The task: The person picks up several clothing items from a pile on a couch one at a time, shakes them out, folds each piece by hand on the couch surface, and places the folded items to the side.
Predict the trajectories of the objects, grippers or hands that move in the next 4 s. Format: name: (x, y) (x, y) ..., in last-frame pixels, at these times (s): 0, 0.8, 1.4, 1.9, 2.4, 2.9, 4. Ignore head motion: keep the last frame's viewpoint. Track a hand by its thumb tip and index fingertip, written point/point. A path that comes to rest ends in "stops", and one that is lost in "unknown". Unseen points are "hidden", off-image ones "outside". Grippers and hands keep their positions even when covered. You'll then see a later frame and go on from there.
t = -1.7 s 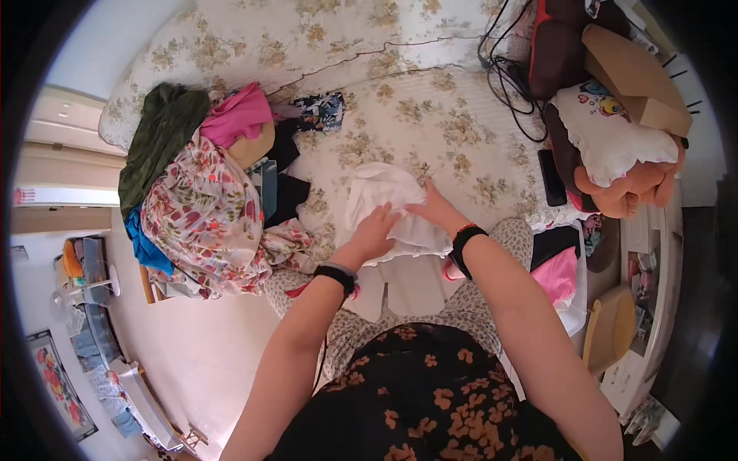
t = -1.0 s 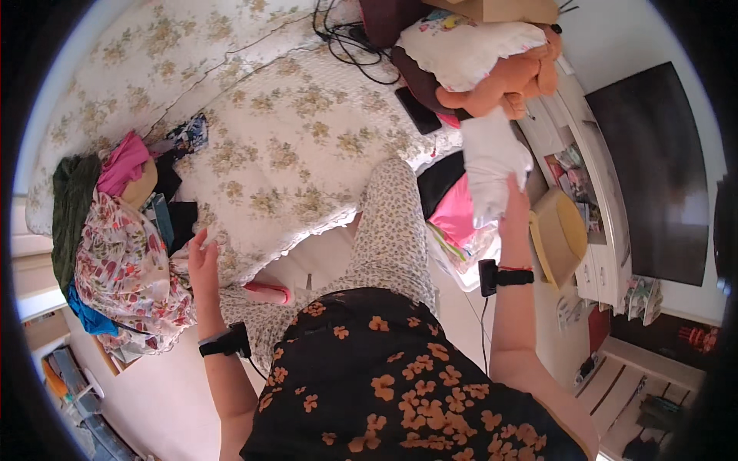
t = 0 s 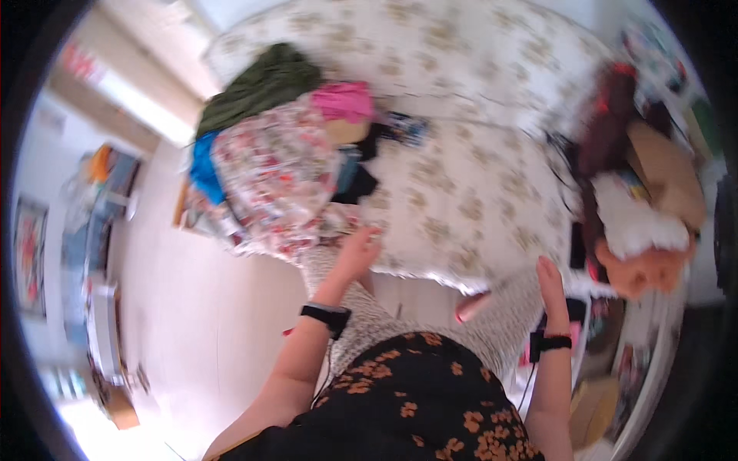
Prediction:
dark green pants: (261, 88) (261, 88) (255, 112) (307, 162) (368, 213) (456, 213) (423, 203)
left hand: (376, 246)/(375, 231) (286, 97)/(283, 87) (309, 152)/(309, 146) (377, 245)/(373, 235) (416, 214)/(430, 211) (415, 169)/(451, 154) (382, 123)/(426, 113)
right hand: (535, 266)/(537, 259) (463, 276)/(470, 255) (435, 220)/(428, 228) (416, 228)/(406, 220) (461, 283)/(461, 262) (508, 222)/(503, 209) (448, 262)/(433, 238)

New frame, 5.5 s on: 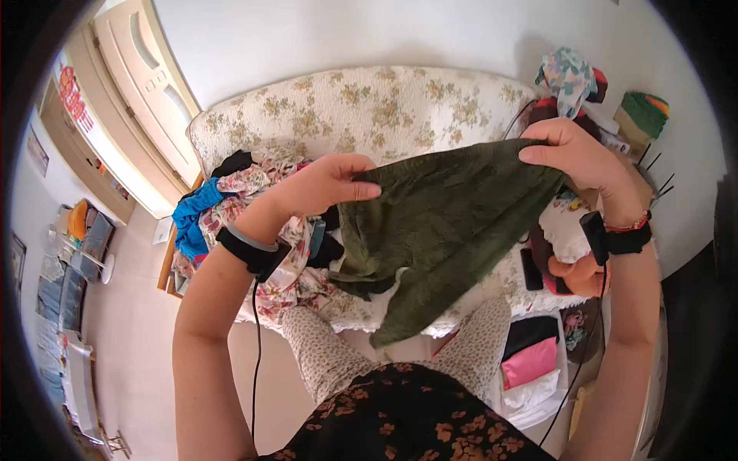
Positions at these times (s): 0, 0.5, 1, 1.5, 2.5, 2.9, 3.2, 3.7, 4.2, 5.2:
dark green pants: (444, 219) (450, 146) (394, 112) (415, 136) (400, 248) (375, 159) (354, 157) (338, 160) (353, 159) (362, 245)
left hand: (381, 195)/(380, 189) (353, 71)/(346, 67) outside (305, 18)/(301, 7) (394, 180)/(401, 178) (325, 34)/(355, 37) outside (232, 7)/outside (155, 54)/(185, 33) (179, 215)/(198, 191)
right hand: (524, 155)/(528, 161) (561, 56)/(571, 66) (545, 25)/(553, 12) (536, 38)/(540, 21) (408, 176)/(392, 175) (396, 290)/(391, 268) (445, 225)/(435, 223) (438, 195)/(418, 204) (494, 159)/(489, 129) (451, 284)/(446, 274)

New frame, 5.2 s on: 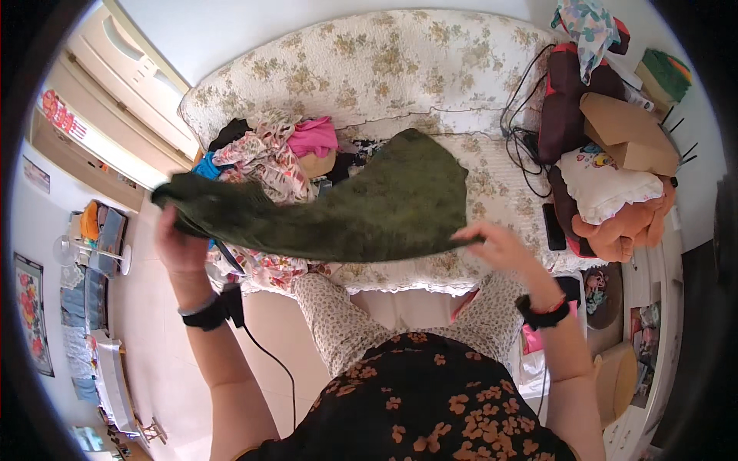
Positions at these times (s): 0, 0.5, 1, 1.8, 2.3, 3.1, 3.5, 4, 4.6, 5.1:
dark green pants: (363, 213) (408, 202) (422, 205) (413, 189) (419, 219) (408, 213) (409, 201) (409, 206) (408, 226) (408, 230)
left hand: (162, 208)/(178, 178) (361, 135)/(367, 132) (384, 269)/(391, 249) (365, 232)/(366, 222) (359, 168)/(357, 163) (370, 257)/(371, 253) (387, 237)/(385, 215) (371, 251)/(376, 242) (390, 238)/(389, 219) (394, 265)/(395, 233)
right hand: (469, 251)/(463, 238) (463, 266)/(464, 260) (434, 274)/(440, 254) (475, 231)/(463, 217) (498, 156)/(496, 151) (464, 264)/(462, 258) (441, 237)/(444, 214) (456, 251)/(452, 242) (436, 230)/(437, 213) (422, 231)/(427, 214)

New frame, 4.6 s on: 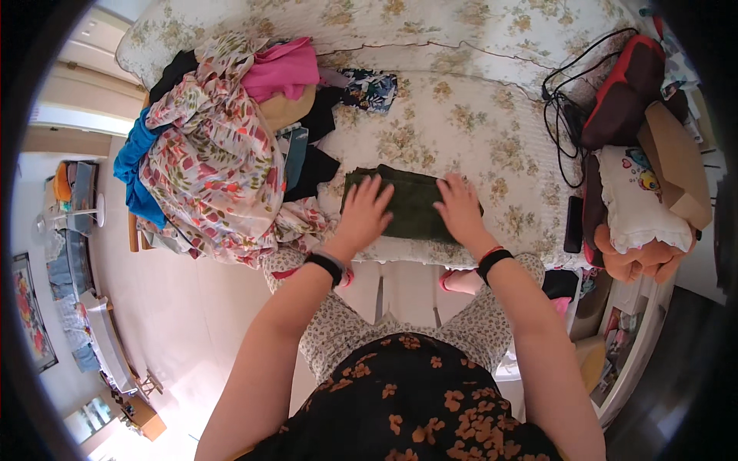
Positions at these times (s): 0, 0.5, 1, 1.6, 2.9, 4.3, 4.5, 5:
dark green pants: (412, 205) (410, 206) (501, 278) (568, 324) (546, 336) stops
pink floral dress: (219, 167) (219, 167) (219, 167) (219, 167) (217, 152) (391, 217) (413, 213) (416, 118)
left hand: (384, 209)/(385, 185) (386, 237)/(390, 198) (355, 234)/(355, 213) (378, 234)/(378, 213) (216, 98)/(213, 86) (303, 221)/(299, 187) (330, 251)/(333, 234) (136, 157)/(137, 153)
right hand: (443, 203)/(447, 181) (425, 199)/(434, 176) (508, 259)/(502, 249) (557, 347)/(553, 345) (439, 242)/(440, 233) (584, 190)/(570, 179) (614, 193)/(602, 185) (685, 116)/(673, 99)

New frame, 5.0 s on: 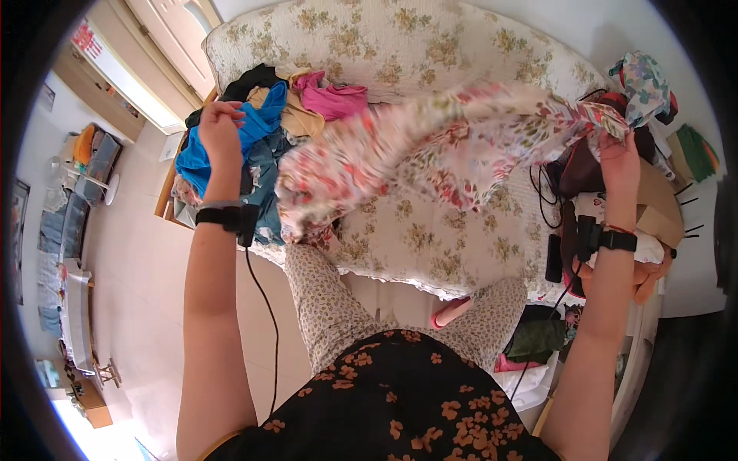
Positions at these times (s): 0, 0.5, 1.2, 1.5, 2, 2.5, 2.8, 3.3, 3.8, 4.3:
pink floral dress: (432, 150) (483, 222) (481, 134) (426, 178) (414, 244) (409, 252) (401, 248) (396, 251) (387, 245) (405, 207)
left hand: (231, 115)/(236, 111) (397, 237)/(402, 212) (213, 87)/(213, 70) (215, 198)/(214, 184) (270, 289)/(273, 282) (348, 234)/(353, 227) (355, 244)/(358, 233) (356, 262)/(356, 250) (348, 270)/(351, 254) (377, 273)/(383, 256)
right hand: (621, 131)/(611, 122) (662, 155)/(647, 139) (694, 191)/(684, 171) (633, 252)/(625, 241) (559, 319)/(554, 318) (487, 247)/(484, 247) (420, 262)/(420, 255) (423, 261)/(423, 257) (431, 225)/(433, 223) (447, 131)/(446, 141)

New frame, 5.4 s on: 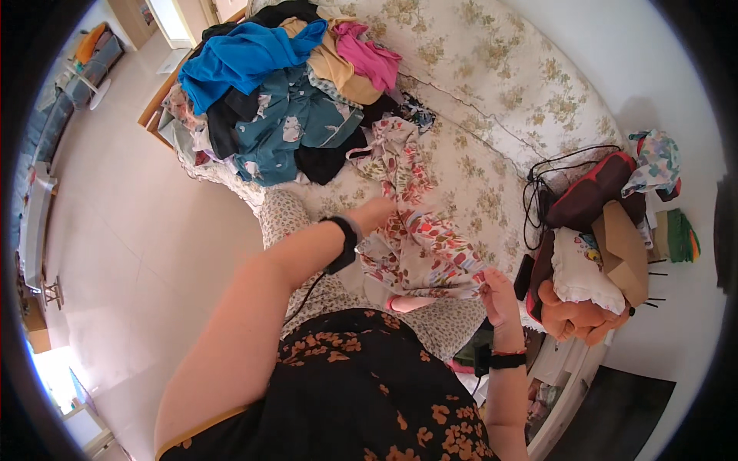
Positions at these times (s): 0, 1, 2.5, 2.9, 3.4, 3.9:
pink floral dress: (415, 225) (429, 235) (456, 202) (455, 192) (497, 177) (502, 173)
left hand: (395, 216)/(395, 214) (445, 198)/(446, 191) (402, 86)/(411, 93) (507, 74)/(497, 81) (561, 53)/(551, 57) outside
right hand: (489, 268)/(484, 273) (489, 248)/(482, 248) (561, 246)/(556, 235) (485, 248)/(469, 248) (548, 192)/(533, 187) (616, 212)/(608, 200)

